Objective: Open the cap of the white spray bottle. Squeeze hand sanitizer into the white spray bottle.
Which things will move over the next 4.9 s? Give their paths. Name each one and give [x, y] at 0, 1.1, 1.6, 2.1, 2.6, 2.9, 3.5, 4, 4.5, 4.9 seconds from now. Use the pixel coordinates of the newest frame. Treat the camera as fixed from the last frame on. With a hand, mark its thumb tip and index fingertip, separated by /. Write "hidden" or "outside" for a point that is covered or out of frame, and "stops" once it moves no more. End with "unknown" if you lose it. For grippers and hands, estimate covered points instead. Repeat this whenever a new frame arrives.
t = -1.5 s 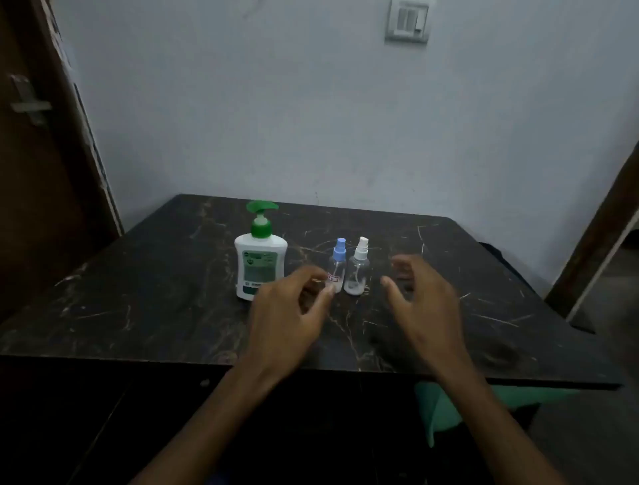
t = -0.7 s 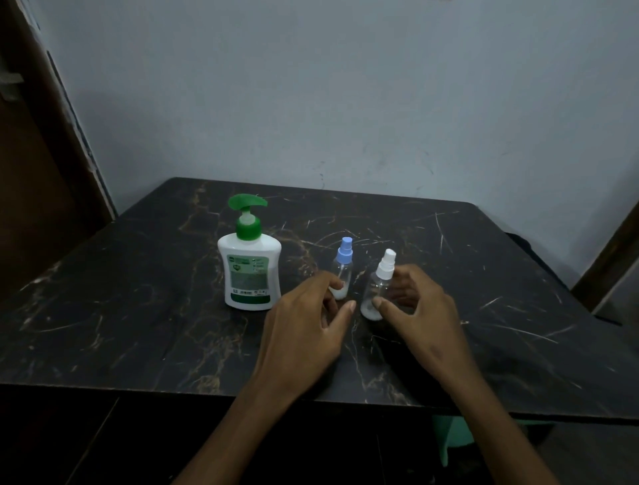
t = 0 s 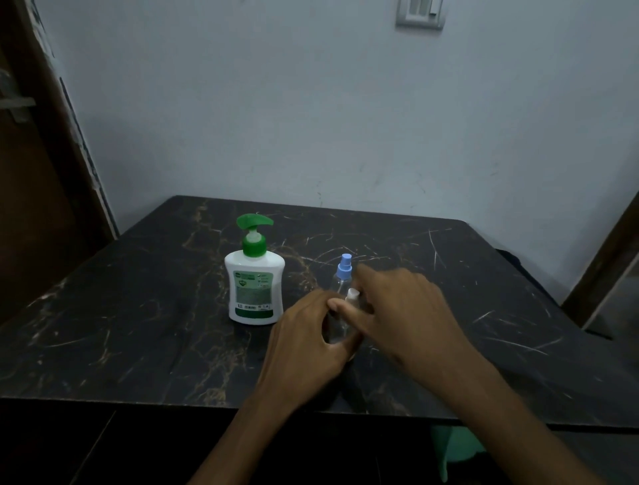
small clear spray bottle: [341, 328] [342, 330] [343, 330] [341, 329] [295, 372] [295, 376] [309, 343] [318, 287] [304, 262] [297, 257]
white spray cap with tube: [352, 297] [351, 295] [351, 295] [431, 251] [344, 321] [331, 316] [326, 308] stops
left hand: [364, 327]/[353, 313] [368, 329]/[348, 322] [366, 328]/[347, 318] [367, 329]/[347, 314] [318, 362]/[300, 354] [320, 371]/[303, 359] [331, 338]/[315, 328] [266, 160]/[266, 169] [247, 188]/[248, 189] [253, 190]/[253, 196]
right hand: [327, 297]/[352, 287] [333, 302]/[344, 297] [333, 304]/[347, 294] [430, 265]/[422, 253] [338, 318]/[349, 320] [326, 320]/[337, 313] [336, 357]/[328, 323] [302, 299]/[323, 263] [289, 278]/[309, 246] [287, 272]/[303, 237]

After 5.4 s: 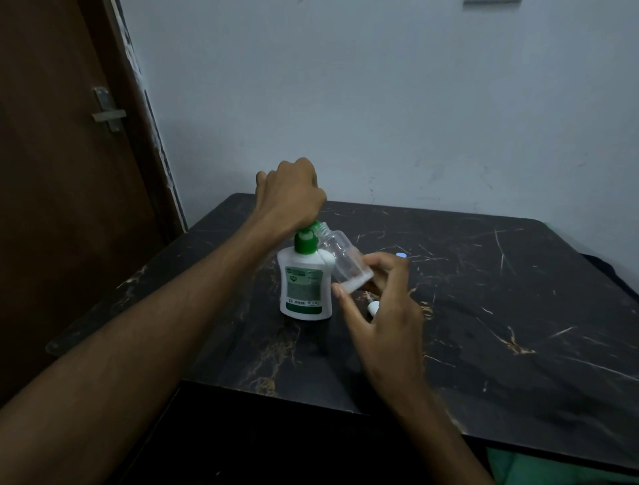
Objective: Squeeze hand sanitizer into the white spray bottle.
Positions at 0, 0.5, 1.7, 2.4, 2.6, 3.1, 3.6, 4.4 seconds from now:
left hand: [310, 186]/[311, 192] [312, 191]/[314, 195] [315, 190]/[318, 195] [317, 192]/[321, 197] [318, 189]/[321, 193] [314, 190]/[319, 195] [313, 195]/[321, 201] [311, 188]/[320, 196]
right hand: [332, 289]/[362, 261] [350, 286]/[376, 249] [350, 290]/[369, 260] [347, 288]/[363, 266] stops

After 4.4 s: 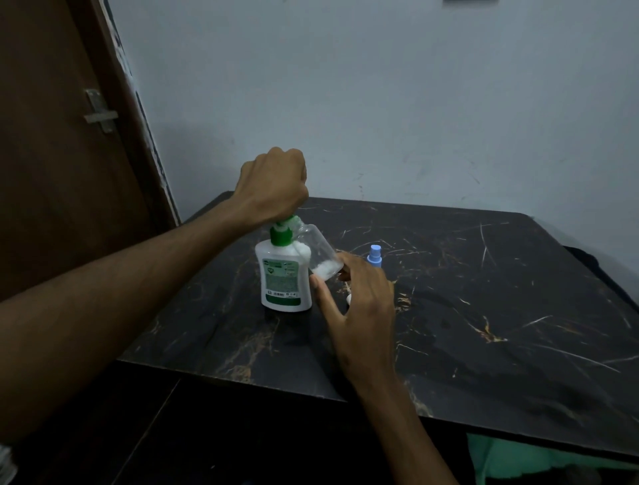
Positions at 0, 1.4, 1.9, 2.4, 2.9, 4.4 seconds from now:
left hand: [287, 183]/[294, 190] [283, 181]/[285, 193] [282, 185]/[287, 196] [278, 181]/[291, 190] [282, 173]/[286, 178] [285, 174]/[287, 179]

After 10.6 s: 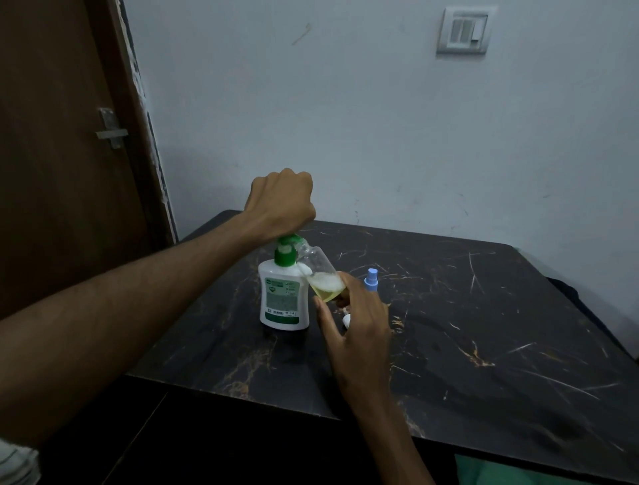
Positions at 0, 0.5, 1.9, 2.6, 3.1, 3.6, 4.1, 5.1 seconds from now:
left hand: [298, 201]/[297, 200] [298, 204]/[297, 204] [297, 207]/[297, 208] [293, 207]/[296, 206] [298, 203]/[298, 203] [299, 205]/[302, 209] [293, 212]/[297, 217] [298, 208]/[303, 213]

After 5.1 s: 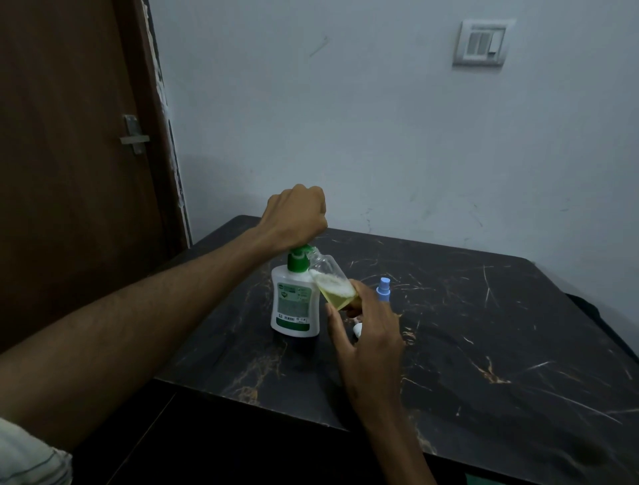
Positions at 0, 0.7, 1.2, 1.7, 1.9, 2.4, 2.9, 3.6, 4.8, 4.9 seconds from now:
left hand: [312, 216]/[316, 221] [306, 218]/[312, 224] [305, 218]/[310, 223] [310, 215]/[313, 220] [312, 211]/[313, 213] stops

